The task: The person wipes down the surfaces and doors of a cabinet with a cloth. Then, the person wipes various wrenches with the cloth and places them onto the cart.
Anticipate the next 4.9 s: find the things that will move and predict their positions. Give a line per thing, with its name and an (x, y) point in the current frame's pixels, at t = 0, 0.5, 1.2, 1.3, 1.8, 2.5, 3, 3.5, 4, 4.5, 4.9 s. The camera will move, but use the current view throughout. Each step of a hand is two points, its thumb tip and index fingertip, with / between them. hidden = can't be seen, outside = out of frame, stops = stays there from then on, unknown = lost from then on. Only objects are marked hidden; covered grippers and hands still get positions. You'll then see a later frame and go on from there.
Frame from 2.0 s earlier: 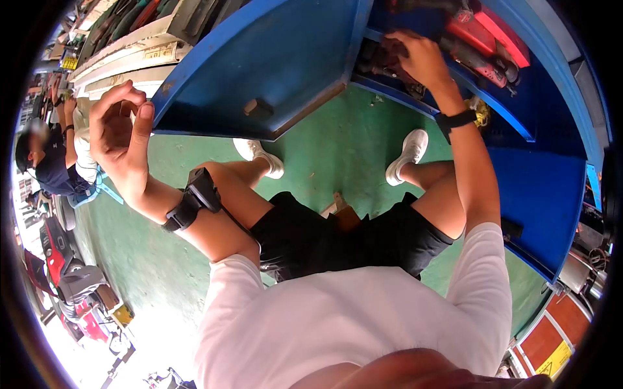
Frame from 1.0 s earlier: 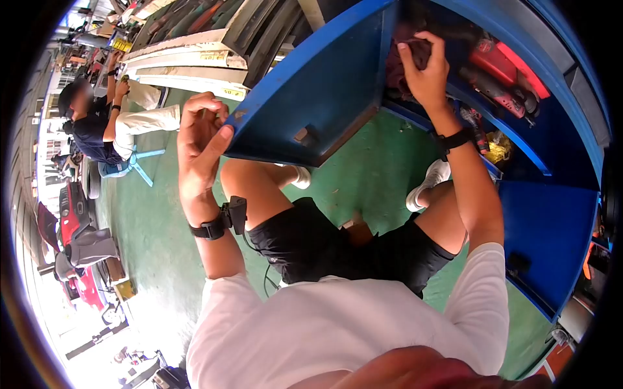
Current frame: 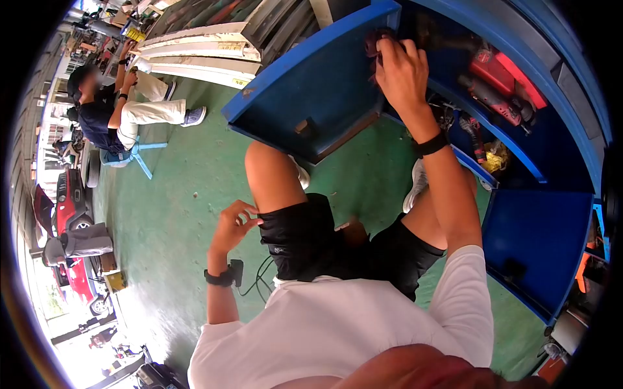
maroon cloth: (376, 47) (373, 54) (367, 45) (367, 43) (370, 41) (375, 61) (374, 61) (367, 72) (373, 67) (368, 66) (367, 67)
blue cabinet door with worn stickers: (311, 89) (311, 89) (311, 89) (311, 89) (318, 91) (342, 104) (345, 99) (355, 100) (351, 103) (356, 101) (348, 98)
left hand: (260, 220)/(255, 213) (257, 215)/(252, 212) (223, 131)/(211, 108) (230, 118)/(216, 94) (249, 123)/(228, 105) (280, 160)/(255, 124) (282, 174)/(260, 124) (278, 166)/(256, 116) (277, 168)/(261, 125) (283, 174)/(264, 131) (278, 167)/(257, 125)
right hand: (384, 58)/(381, 47) (378, 67)/(374, 56) (371, 49)/(375, 39) (371, 53)/(373, 42) (375, 43)/(378, 30) (379, 62)/(382, 50) (372, 72)/(376, 58) (367, 78)/(371, 65) (372, 74)/(382, 48) (363, 80)/(369, 60) (371, 75)/(375, 60)

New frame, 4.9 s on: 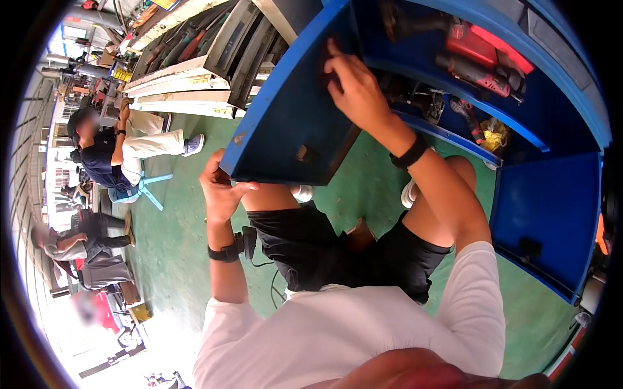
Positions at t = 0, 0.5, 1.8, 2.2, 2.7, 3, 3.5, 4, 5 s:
maroon cloth: (329, 72) (301, 91) (282, 118) (327, 82) (328, 137) (295, 177) (295, 152) (310, 147) (341, 102)
blue cabinet door with worn stickers: (296, 111) (295, 115) (287, 113) (286, 119) (301, 106) (302, 107) (299, 108) (298, 122) (302, 137)
left hand: (260, 187)/(235, 149) (256, 179)/(234, 153) (248, 170)/(233, 156) (249, 168)/(233, 157) (294, 184)/(260, 171) (314, 192)/(266, 154) (293, 183)/(284, 163) (295, 185)/(283, 176) (303, 190)/(296, 182)
right hand: (337, 78)/(334, 63) (307, 105)/(300, 96) (300, 117)/(289, 116) (330, 89)/(329, 70) (314, 94)/(326, 93) (284, 169)/(296, 154) (296, 165)/(282, 127) (302, 151)/(296, 120) (333, 111)/(335, 78)

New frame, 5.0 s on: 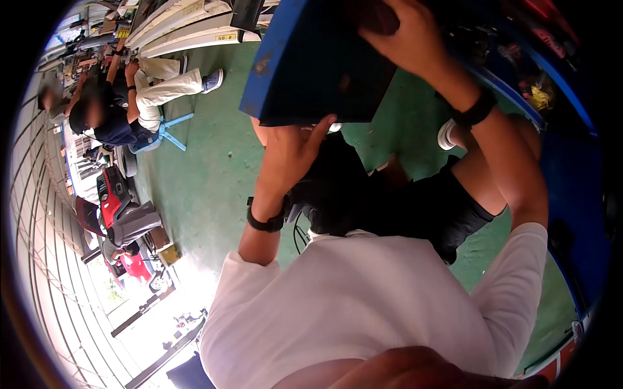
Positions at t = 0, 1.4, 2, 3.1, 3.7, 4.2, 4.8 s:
maroon cloth: (375, 16) (383, 58) (373, 49) (373, 55) (446, 53) (443, 43) outside
blue cabinet door with worn stickers: (326, 58) (335, 50) (322, 40) (309, 54) (315, 49) (282, 53) (349, 36)
left hand: (328, 121)/(319, 111) (322, 119)/(308, 108) (314, 117)/(302, 107) (297, 102)/(286, 93) (301, 97)/(284, 77) (253, 100)/(238, 84) (311, 125)/(290, 104)
right hand: (365, 26)/outside (402, 65)/(373, 44) (388, 61)/(362, 39) (391, 60)/(372, 38) (446, 53)/(446, 26) (447, 19)/(451, 5) unknown

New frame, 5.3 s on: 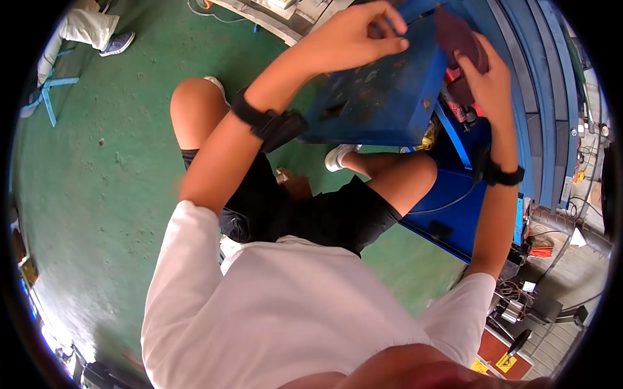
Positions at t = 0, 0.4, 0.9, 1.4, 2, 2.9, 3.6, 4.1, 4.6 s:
maroon cloth: (459, 51) (455, 65) (459, 49) (405, 34) (429, 57) (425, 38) (407, 73) (417, 136) (392, 69)
blue cabinet door with worn stickers: (380, 92) (380, 92) (380, 92) (388, 89) (393, 94) (414, 102) (419, 97) (415, 97) (416, 102)
left hand: (406, 49)/(400, 34) (419, 64)/outside (408, 100)/(439, 12) (407, 43)/(396, 23) (418, 64)/(431, 45) (425, 50)/(416, 27) (405, 83)/(392, 64) (404, 144)/(414, 121) (401, 63)/(390, 40)
right hand: (459, 52)/(465, 32) (447, 61)/(458, 44) (457, 47)/(477, 30) (431, 111)/(440, 97) (442, 121)/(468, 88) (443, 167)/(472, 138) (462, 163)/(484, 144) stops

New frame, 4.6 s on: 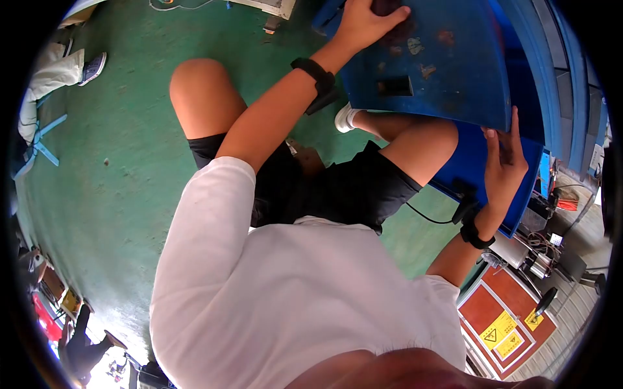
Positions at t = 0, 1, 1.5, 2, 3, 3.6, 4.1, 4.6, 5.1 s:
maroon cloth: (393, 19) (356, 20) (356, 11) (330, 56) (337, 50) (340, 60) (328, 68) (345, 31) (353, 39)
blue cabinet door with worn stickers: (428, 54) (416, 47) (408, 43) (401, 36) (405, 42) (408, 43) (405, 39) (409, 42) (412, 46)
left hand: (403, 11)/outside (361, 20)/(353, 0) (357, 10)/outside (335, 47)/(336, 35) (344, 35)/(337, 24) (349, 48)/(341, 36) (338, 60)/(334, 47) (351, 23)/(347, 15) (360, 20)/(357, 16)
right hand: (489, 130)/(511, 107) (480, 137)/(504, 112) (477, 137)/(500, 110) (476, 130)/(500, 107) (486, 125)/(504, 108) (489, 126)/(507, 109) (484, 128)/(503, 110) (484, 128)/(503, 111) (491, 123)/(510, 108)

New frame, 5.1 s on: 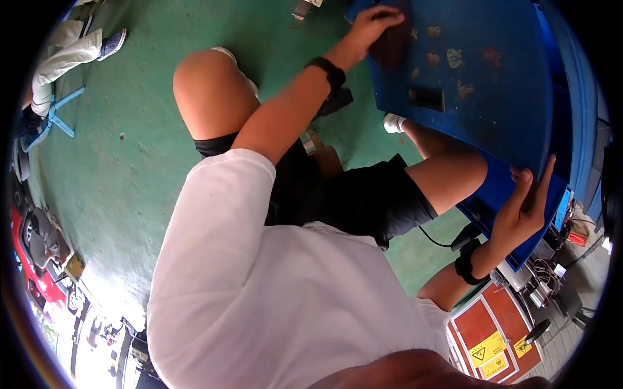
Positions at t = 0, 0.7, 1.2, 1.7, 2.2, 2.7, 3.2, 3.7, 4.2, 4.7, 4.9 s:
maroon cloth: (391, 39) (399, 106) (484, 111) (445, 101) (538, 170) (542, 129) (441, 38) (548, 133) (532, 181) (533, 193) (520, 189)
blue cabinet door with worn stickers: (461, 64) (467, 64) (483, 63) (474, 65) (467, 64) (470, 59) (470, 74) (473, 47) (465, 50) (464, 59) (474, 66)
left hand: (402, 19)/(398, 13) (412, 83)/(411, 84) (503, 119)/(511, 107) (441, 114)/(449, 106) (518, 169)/(537, 173) (525, 138)/(545, 126) (453, 17)/(444, 4) (529, 141)/(551, 125) (504, 186)/(525, 180) (510, 202)/(531, 197) (492, 198)/(509, 203)
right hand: (528, 169)/(549, 156) (535, 164)/(555, 152) (541, 159)/(558, 146) (539, 158)/(553, 146) (531, 181)/(552, 163) (522, 181)/(541, 159) (510, 181)/(548, 171) (506, 181)/(529, 184) (496, 184)/(513, 191) (506, 179)/(517, 185) (514, 173)/(522, 179)

